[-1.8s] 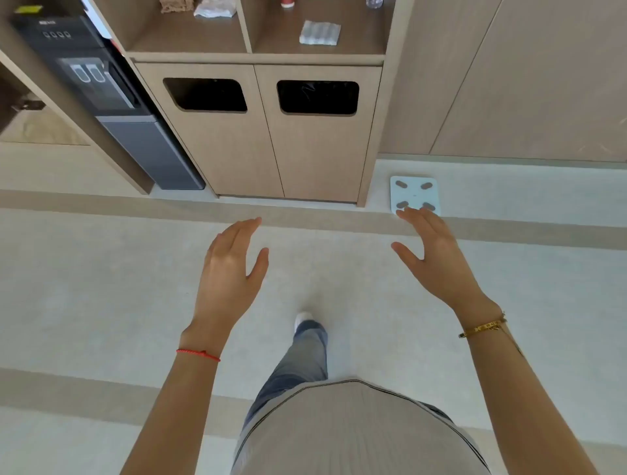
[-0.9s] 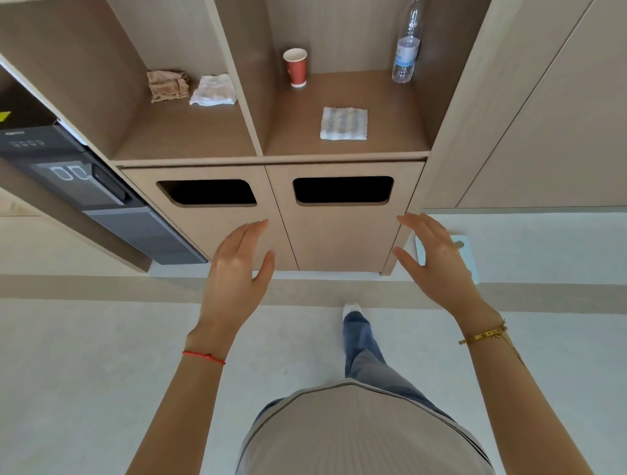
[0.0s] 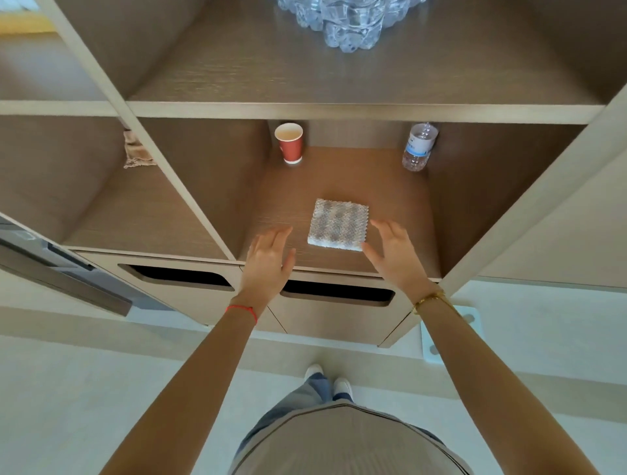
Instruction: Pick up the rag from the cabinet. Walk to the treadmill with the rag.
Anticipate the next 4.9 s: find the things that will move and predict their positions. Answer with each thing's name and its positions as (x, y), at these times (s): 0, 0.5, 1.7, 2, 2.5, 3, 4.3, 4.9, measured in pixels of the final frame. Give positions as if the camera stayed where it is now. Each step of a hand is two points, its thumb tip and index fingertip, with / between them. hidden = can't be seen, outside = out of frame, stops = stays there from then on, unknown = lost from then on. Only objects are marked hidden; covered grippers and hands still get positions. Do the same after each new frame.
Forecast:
grey and white striped rag: (338, 224) (335, 223) (375, 274) (392, 335) outside outside hidden hidden
left hand: (288, 252)/(286, 231) (292, 246)/(289, 228) (310, 273)/(314, 255) (325, 304)/(337, 286) (338, 442)/(362, 432) outside unknown
right hand: (364, 244)/(374, 223) (341, 223)/(362, 204) (386, 268)/(398, 258) (405, 331)/(422, 319) outside unknown

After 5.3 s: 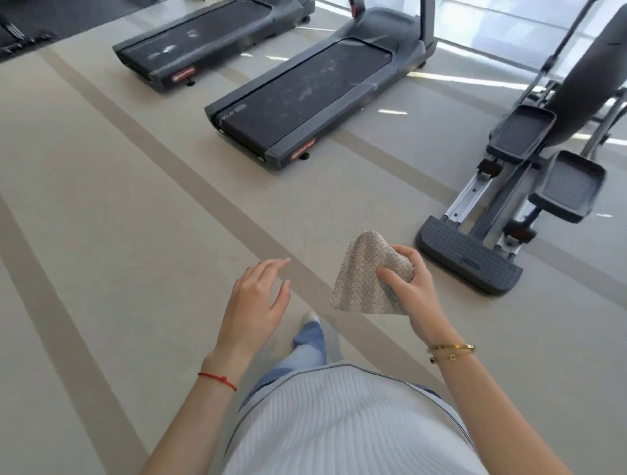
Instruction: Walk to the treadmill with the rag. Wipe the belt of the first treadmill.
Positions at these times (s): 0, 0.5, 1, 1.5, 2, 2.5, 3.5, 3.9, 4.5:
grey and white striped rag: (370, 276) (333, 131) (343, 44) (325, 16) outside (292, 1) (292, 106) (294, 108) (276, 107)
left hand: (283, 283)/(285, 261) (262, 140)/(264, 131) (288, 58)/(288, 54) (286, 29)/(285, 30) outside (261, 2)/(258, 5) (272, 120)/(268, 119) (271, 126)/(265, 123) (261, 127)/(255, 124)
right hand: (378, 269)/(384, 252) (339, 124)/(345, 115) (347, 39)/(349, 31) (328, 11)/(329, 5) outside outside (294, 104)/(290, 98) (291, 114)/(288, 107) (275, 109)/(271, 104)

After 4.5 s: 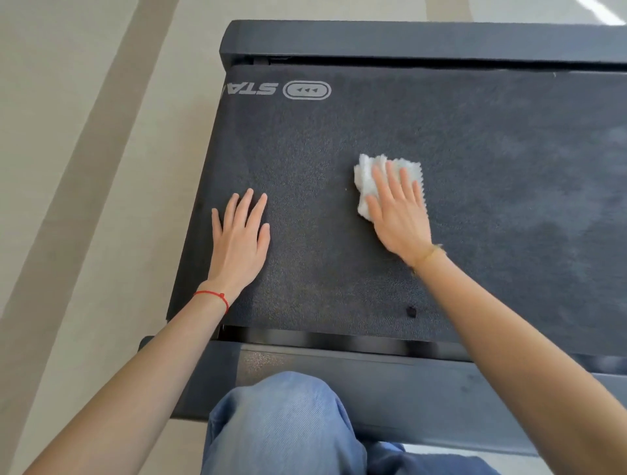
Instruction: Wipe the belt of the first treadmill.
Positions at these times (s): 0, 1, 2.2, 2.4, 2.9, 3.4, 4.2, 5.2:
grey and white striped rag: (389, 188) (301, 96) (309, 122) (287, 172) (229, 244) (225, 267) (302, 228) (342, 176)
left hand: (264, 223)/(261, 195) (263, 217)/(256, 188) (263, 218)/(256, 190) (247, 227)/(241, 202) (200, 286)/(186, 257) (189, 297)/(179, 268) (199, 291)/(189, 261) (263, 215)/(255, 185)
right hand: (373, 195)/(381, 165) (282, 100)/(284, 79) (295, 131)/(291, 108) (280, 189)/(269, 163) (224, 266)/(203, 239) (219, 292)/(199, 264) (290, 243)/(287, 212) (332, 188)/(330, 160)

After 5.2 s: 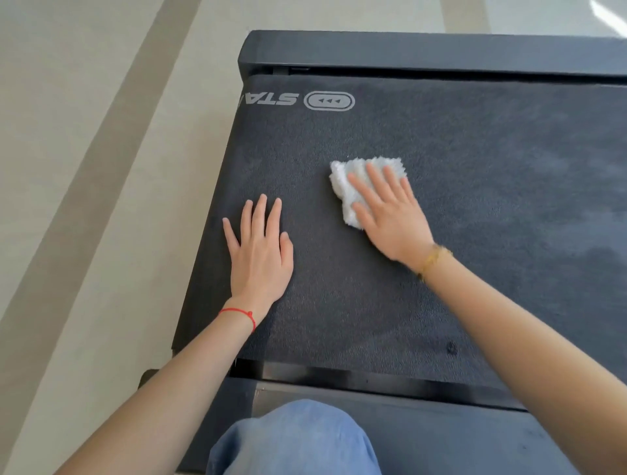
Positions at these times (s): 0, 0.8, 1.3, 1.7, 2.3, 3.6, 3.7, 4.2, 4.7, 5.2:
grey and white striped rag: (369, 192) (286, 110) (321, 89) (386, 90) (395, 186) (357, 315) (402, 308) (430, 304) (440, 287) (433, 180)
left hand: (282, 233)/(274, 200) (282, 234)/(274, 202) (281, 233)/(274, 203) (281, 233)/(273, 203) (281, 235)/(274, 204) (280, 234)/(274, 204) (281, 234)/(275, 204) (282, 237)/(276, 206) (355, 234)/(352, 199) (381, 203)/(372, 170)
right hand: (359, 205)/(356, 175) (272, 117)/(271, 93) (304, 94)/(309, 73) (373, 95)/(377, 73) (388, 199)/(385, 169) (348, 340)/(339, 299) (393, 328)/(386, 287) (423, 323)/(418, 282) (430, 306)/(424, 265) (421, 194)/(416, 163)

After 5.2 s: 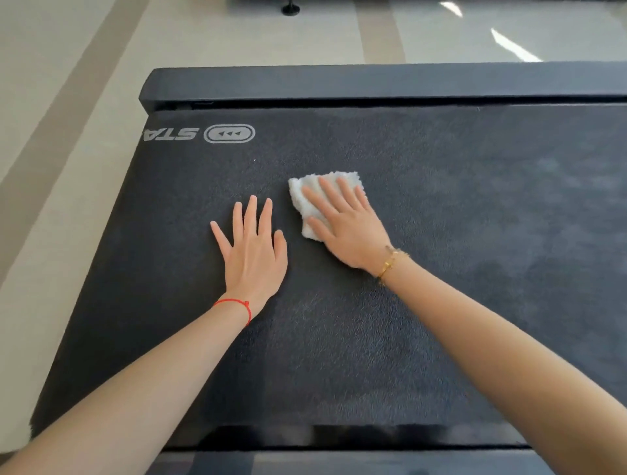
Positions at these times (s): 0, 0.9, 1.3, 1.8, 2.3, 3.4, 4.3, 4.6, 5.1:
grey and white striped rag: (326, 205) (363, 132) (375, 219) (336, 347) (343, 357) (337, 242) (372, 134) (291, 151) (325, 186)
left hand: (275, 232)/(265, 199) (275, 230)/(265, 200) (275, 231)/(266, 200) (274, 234)/(266, 204) (277, 256)/(268, 223) stops
right hand: (314, 220)/(310, 189) (346, 140)/(345, 119) (370, 233)/(362, 201) (337, 381)/(320, 337) (340, 393)/(325, 345) (323, 263)/(317, 230) (356, 137)/(358, 118) (276, 163)/(271, 140) (317, 203)/(308, 176)

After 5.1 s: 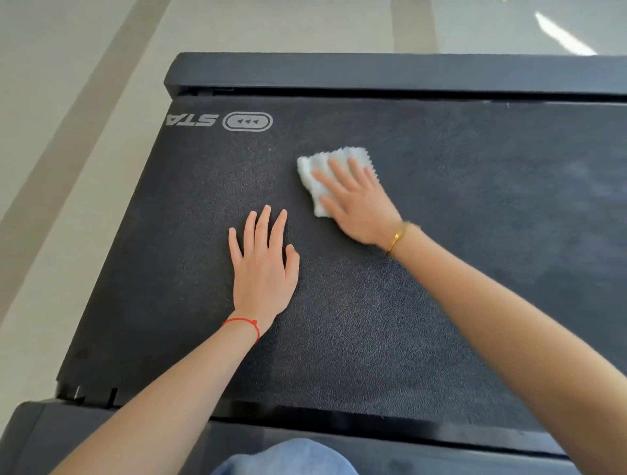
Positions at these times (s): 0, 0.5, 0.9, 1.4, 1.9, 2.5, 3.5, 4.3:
grey and white striped rag: (337, 180) (363, 257) (429, 291) (512, 359) (547, 277) (485, 185) (493, 166) (487, 300)
left hand: (286, 247)/(279, 215) (286, 248)/(279, 215) (293, 263)/(288, 228) (356, 282)/(359, 245) (411, 254)/(405, 219) stops
right hand: (328, 197)/(321, 169) (355, 280)/(344, 245) (417, 310)/(415, 271) (489, 378)/(500, 334) (522, 289)/(530, 253) (468, 198)/(463, 169) (486, 180)/(476, 153) (486, 331)/(466, 291)

